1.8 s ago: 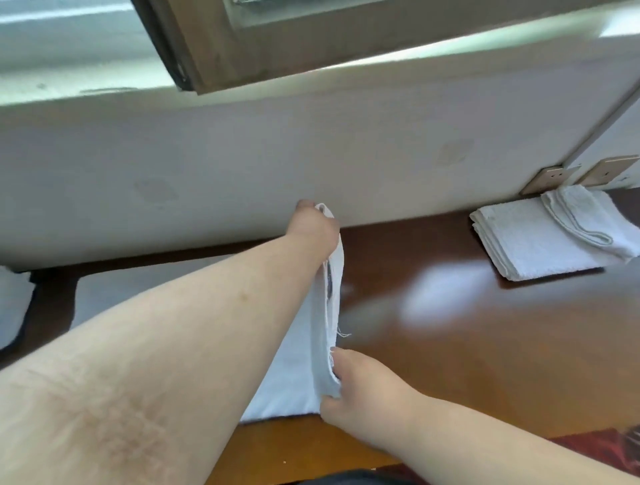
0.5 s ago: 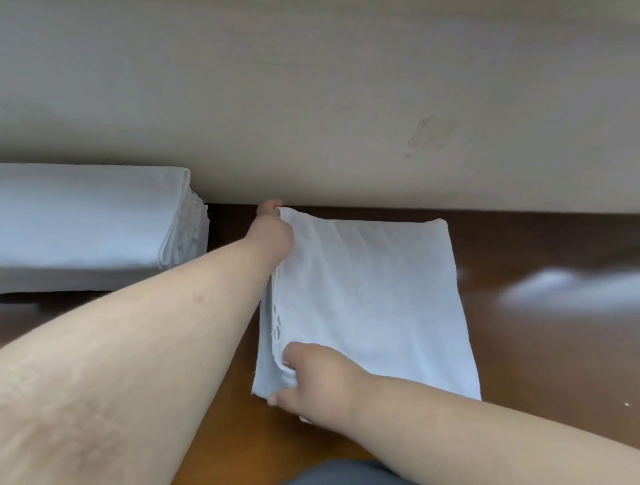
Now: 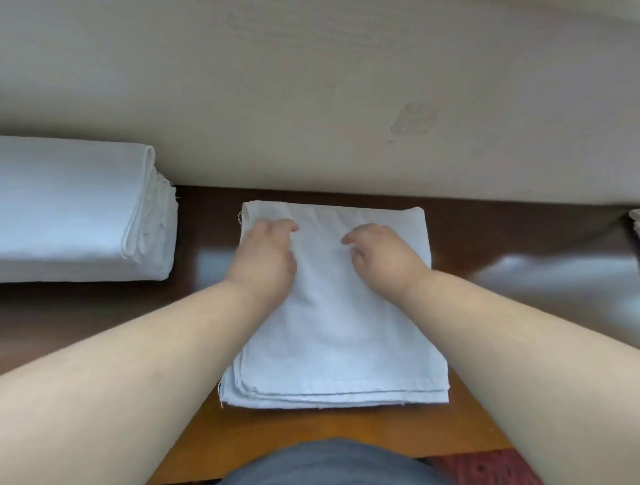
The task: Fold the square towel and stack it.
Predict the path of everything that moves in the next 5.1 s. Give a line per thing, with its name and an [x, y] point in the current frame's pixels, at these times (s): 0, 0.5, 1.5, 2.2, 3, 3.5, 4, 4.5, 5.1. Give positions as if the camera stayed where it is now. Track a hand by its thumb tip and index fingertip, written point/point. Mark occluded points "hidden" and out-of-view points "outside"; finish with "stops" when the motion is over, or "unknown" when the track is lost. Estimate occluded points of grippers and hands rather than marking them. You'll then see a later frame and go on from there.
white towel with frayed edge: [335, 305] [347, 307] [371, 322] [355, 320] [361, 322] [372, 331] [375, 337] [370, 331] [369, 330]
left hand: [286, 251]/[291, 221] [346, 299]/[334, 263] [351, 416]/[342, 360] [280, 211]/[274, 216] [320, 383]/[312, 360] [284, 403]/[276, 404] [287, 403]/[273, 405] [290, 400]/[281, 396] [289, 411]/[281, 413]
right hand: [357, 248]/[343, 235] [411, 290]/[416, 253] [412, 405]/[408, 345] [410, 382]/[410, 340] [426, 381]/[422, 344] [469, 384]/[462, 389] [469, 381]/[465, 389] [450, 313]/[450, 324] [442, 237]/[440, 243]

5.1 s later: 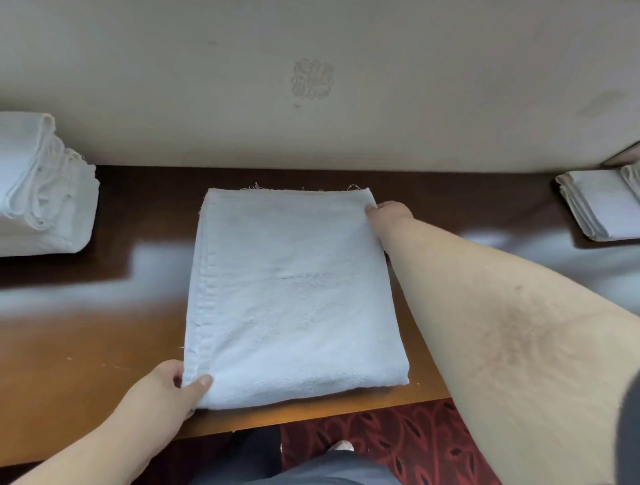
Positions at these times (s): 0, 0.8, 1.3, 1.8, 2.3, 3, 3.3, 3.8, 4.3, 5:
white towel with frayed edge: [295, 295] [294, 295] [300, 300] [325, 338] [310, 275] [310, 258] [304, 261] [309, 263] [305, 272] [305, 288]
left hand: [207, 375]/[199, 378] [217, 415]/[232, 370] [205, 393]/[228, 369] [212, 394]/[218, 390] [199, 226]/[194, 211] [257, 213]/[256, 167] [292, 271]/[285, 229] [288, 280]/[288, 238] [224, 237]/[204, 273] [157, 277]/[182, 304]
right hand: [368, 204]/[371, 211] [367, 353]/[378, 303] [410, 388]/[391, 366] [445, 383]/[433, 366] [409, 229]/[410, 228] [370, 209]/[385, 190] [316, 265]/[327, 228] [346, 248]/[365, 222] [382, 248]/[374, 270] [421, 242]/[378, 232]

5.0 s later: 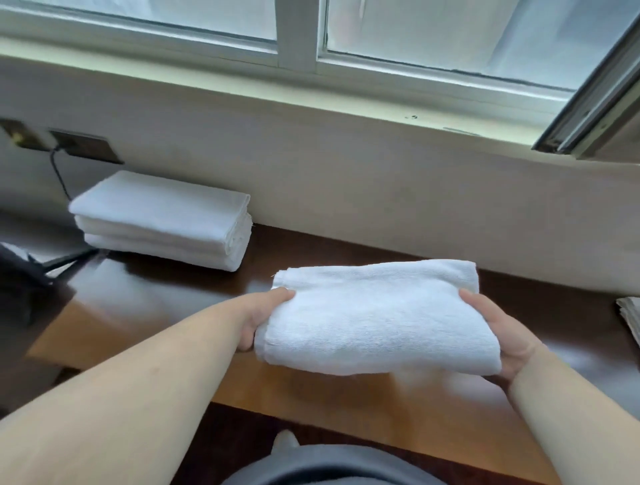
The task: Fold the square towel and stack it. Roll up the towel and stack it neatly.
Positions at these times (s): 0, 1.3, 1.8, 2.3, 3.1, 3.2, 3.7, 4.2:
white towel with frayed edge: [378, 318] [94, 115] [116, 147] [143, 173] [135, 162] [137, 170] [154, 183] [154, 183]
left hand: [295, 291]/[300, 313] [71, 142]/[94, 156] [82, 158]/[100, 156] [119, 150]/[127, 181] [126, 160]/[135, 141] [148, 178]/[160, 162] [149, 183]/[157, 167] [208, 103]/[226, 84]
right hand: [453, 301]/[429, 295] [208, 113]/[202, 125] [217, 163]/[214, 174] [225, 186]/[242, 197] [200, 181]/[218, 163] [185, 183]/[205, 169] [179, 184]/[211, 174] [266, 130]/[300, 137]

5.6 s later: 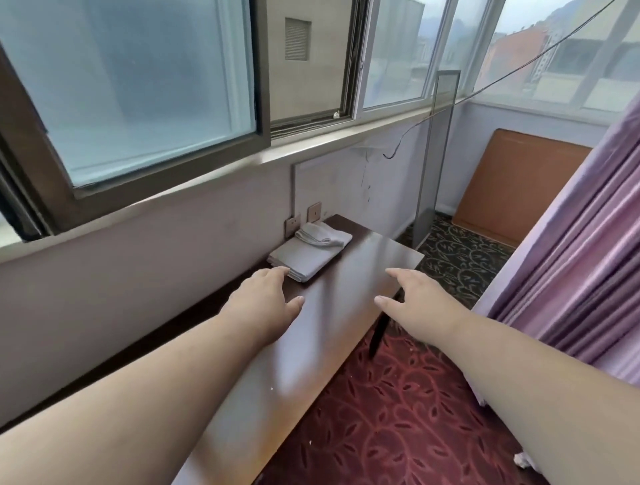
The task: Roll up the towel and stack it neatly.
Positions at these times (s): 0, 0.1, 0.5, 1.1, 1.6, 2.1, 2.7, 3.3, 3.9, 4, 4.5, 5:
fluffy white folded towel bundle: [310, 250] [310, 250] [310, 250] [310, 250] [310, 247] [311, 250] [311, 254] [310, 235] [283, 262] [273, 279] [151, 482] outside
left hand: [302, 294]/[285, 264] [311, 273]/[295, 249] [317, 244]/[305, 224] [328, 241]/[312, 225] [322, 260]/[308, 249] [324, 262]/[311, 252] [296, 263]/[277, 281] [304, 230]/[284, 220] [271, 258]/[242, 244] [256, 284]/[224, 268] outside unknown
right hand: [376, 296]/[387, 267] [374, 276]/[384, 254] [348, 244]/[354, 231] [334, 249]/[329, 246] [332, 251]/[315, 245] [330, 241]/[322, 231] [335, 234]/[340, 228] [323, 219]/[309, 201] [294, 239]/[273, 214] [288, 249]/[264, 221] [204, 369]/[157, 315] outside

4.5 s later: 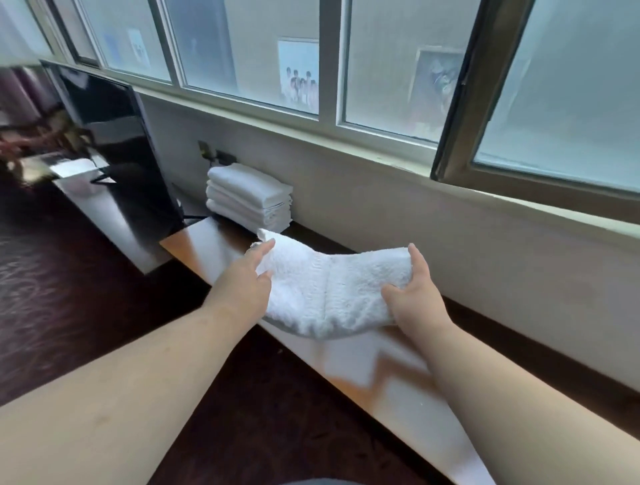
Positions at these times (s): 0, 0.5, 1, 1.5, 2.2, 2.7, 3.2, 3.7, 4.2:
fluffy white folded towel bundle: [330, 290] [256, 235] [248, 172] [246, 142] [250, 180] [254, 179] [255, 185] [251, 173] [247, 170]
left hand: [264, 270]/[270, 236] [204, 214]/[207, 188] [197, 152]/[198, 132] [212, 123]/[215, 107] [230, 155]/[228, 158] [234, 158]/[239, 150] [238, 159]/[235, 157] [243, 171]/[254, 170] [213, 171]/[235, 161]
right hand: [391, 290]/[412, 244] [301, 228]/[315, 193] [283, 169]/[300, 145] [269, 146]/[287, 129] [271, 174]/[278, 190] [276, 181]/[287, 175] [285, 177]/[300, 191] [249, 173]/[267, 175] [261, 197]/[266, 177]

